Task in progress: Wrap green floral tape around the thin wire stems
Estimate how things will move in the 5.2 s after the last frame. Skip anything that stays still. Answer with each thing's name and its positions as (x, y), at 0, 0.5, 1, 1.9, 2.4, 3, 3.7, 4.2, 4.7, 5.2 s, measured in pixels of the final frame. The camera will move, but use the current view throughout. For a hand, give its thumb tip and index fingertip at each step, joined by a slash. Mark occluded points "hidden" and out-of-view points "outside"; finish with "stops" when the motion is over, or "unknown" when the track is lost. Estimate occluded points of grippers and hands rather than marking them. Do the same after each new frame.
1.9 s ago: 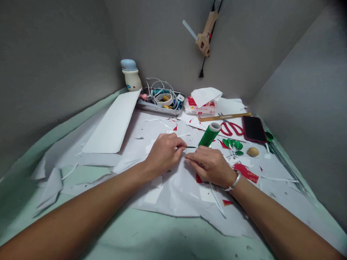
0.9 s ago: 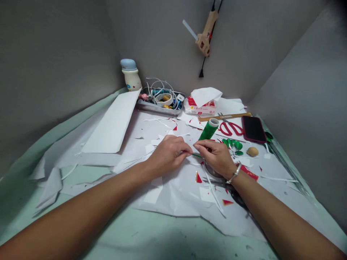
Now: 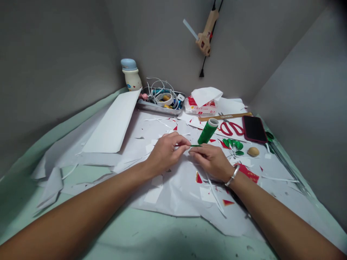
thin green-wrapped wire stem: (193, 146) (196, 155) (190, 153) (196, 154) (191, 154) (189, 146) (193, 157) (192, 144) (196, 154) (190, 152)
left hand: (187, 147)/(190, 148) (189, 154)/(192, 157) (184, 152)/(188, 153) (190, 153)/(193, 154) (185, 152)/(188, 155) (181, 147)/(185, 149) (187, 156)/(192, 158) (185, 145)/(188, 146) (189, 153)/(193, 154) (185, 152)/(189, 155)
right hand: (193, 154)/(189, 155) (198, 147)/(194, 148) (193, 156)/(189, 156) (198, 147)/(194, 148) (195, 153)/(190, 154) (191, 160)/(188, 161) (197, 150)/(192, 152) (191, 157)/(189, 158) (198, 146)/(195, 149) (194, 153)/(191, 155)

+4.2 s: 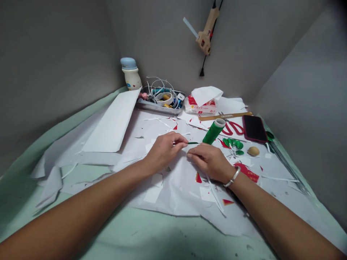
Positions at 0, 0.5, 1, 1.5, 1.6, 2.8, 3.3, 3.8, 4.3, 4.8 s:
thin green-wrapped wire stem: (191, 143) (196, 153) (190, 151) (190, 142) (189, 145) (192, 144) stops
left hand: (184, 144)/(188, 145) (189, 152)/(192, 154) (185, 152)/(188, 154) (183, 143)/(186, 144) (183, 146)/(186, 147) (185, 145)/(189, 147) (186, 147)/(189, 148) (188, 148)/(189, 138) (187, 147)/(191, 147) (186, 147)/(191, 148)
right hand: (191, 156)/(188, 158) (198, 146)/(194, 149) (194, 153)/(191, 155) (190, 160)/(187, 163) (190, 160)/(187, 162) (189, 149)/(187, 138) (191, 148)/(190, 146) (193, 147)/(193, 149) stops

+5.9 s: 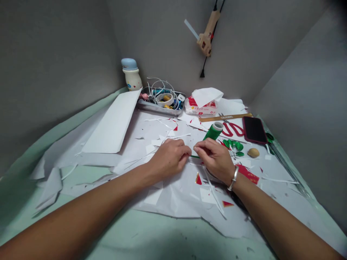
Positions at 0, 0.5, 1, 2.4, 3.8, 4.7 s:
thin green-wrapped wire stem: (194, 157) (189, 143) (197, 154) (197, 153) (194, 148) (191, 147)
left hand: (186, 155)/(191, 157) (182, 145)/(185, 147) (190, 154)/(195, 156) (188, 152)/(194, 154) (187, 147)/(191, 150) (182, 148)/(186, 150)
right hand: (197, 149)/(194, 151) (189, 160)/(186, 161) (198, 148)/(194, 149) (198, 149)/(194, 151) (194, 156)/(190, 157) (192, 163)/(188, 163)

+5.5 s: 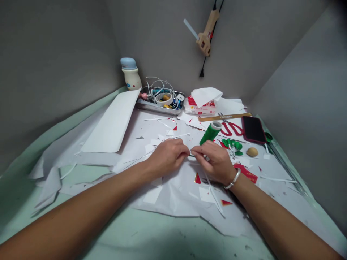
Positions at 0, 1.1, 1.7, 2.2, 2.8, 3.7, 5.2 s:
thin green-wrapped wire stem: (191, 155) (191, 144) (192, 143) (195, 148) (197, 154) (191, 144) (190, 147)
left hand: (186, 155)/(189, 157) (183, 146)/(187, 147) (184, 145)/(187, 147) (188, 149)/(192, 150) (190, 154)/(194, 155) (184, 146)/(187, 148) (182, 147)/(186, 148)
right hand: (195, 154)/(191, 154) (191, 161)/(188, 162) (192, 159)/(189, 161) (197, 150)/(193, 151) (199, 147)/(195, 149) (190, 162)/(188, 164) (191, 162)/(188, 163)

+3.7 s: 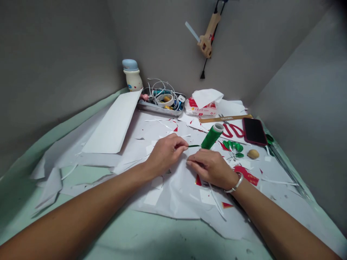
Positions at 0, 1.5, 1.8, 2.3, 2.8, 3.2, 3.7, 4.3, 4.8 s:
thin green-wrapped wire stem: (192, 146) (191, 148) (198, 157) (195, 160) (192, 152) (195, 148) (197, 157) (197, 161) (190, 153)
left hand: (185, 147)/(188, 149) (183, 149)/(187, 150) (191, 156)/(195, 158) (188, 157)/(191, 159) (184, 151)/(188, 153) (188, 148)/(191, 149) (192, 156)/(195, 158) (191, 158)/(193, 161) (184, 152)/(188, 154)
right hand: (191, 164)/(189, 166) (192, 164)/(189, 165) (201, 148)/(198, 149) (198, 153)/(194, 154) (193, 164)/(189, 164) (196, 154)/(192, 156) (200, 149)/(196, 151) (199, 151)/(196, 153) (194, 161)/(190, 161)

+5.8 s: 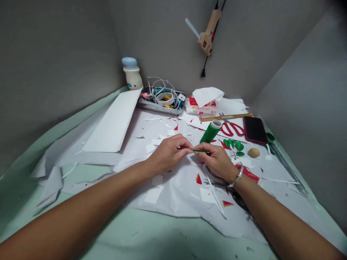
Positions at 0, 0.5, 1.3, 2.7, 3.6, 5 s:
thin green-wrapped wire stem: (197, 150) (194, 160) (194, 144) (189, 150) (196, 159) (198, 160)
left hand: (190, 150)/(194, 151) (187, 157)/(191, 160) (188, 147)/(191, 147) (182, 151)/(186, 153) (187, 156)/(192, 159) (190, 158)/(194, 161)
right hand: (196, 151)/(193, 154) (196, 154)/(193, 155) (193, 150)/(189, 151) (192, 159)/(188, 159) (200, 148)/(194, 150) (200, 148)/(195, 151)

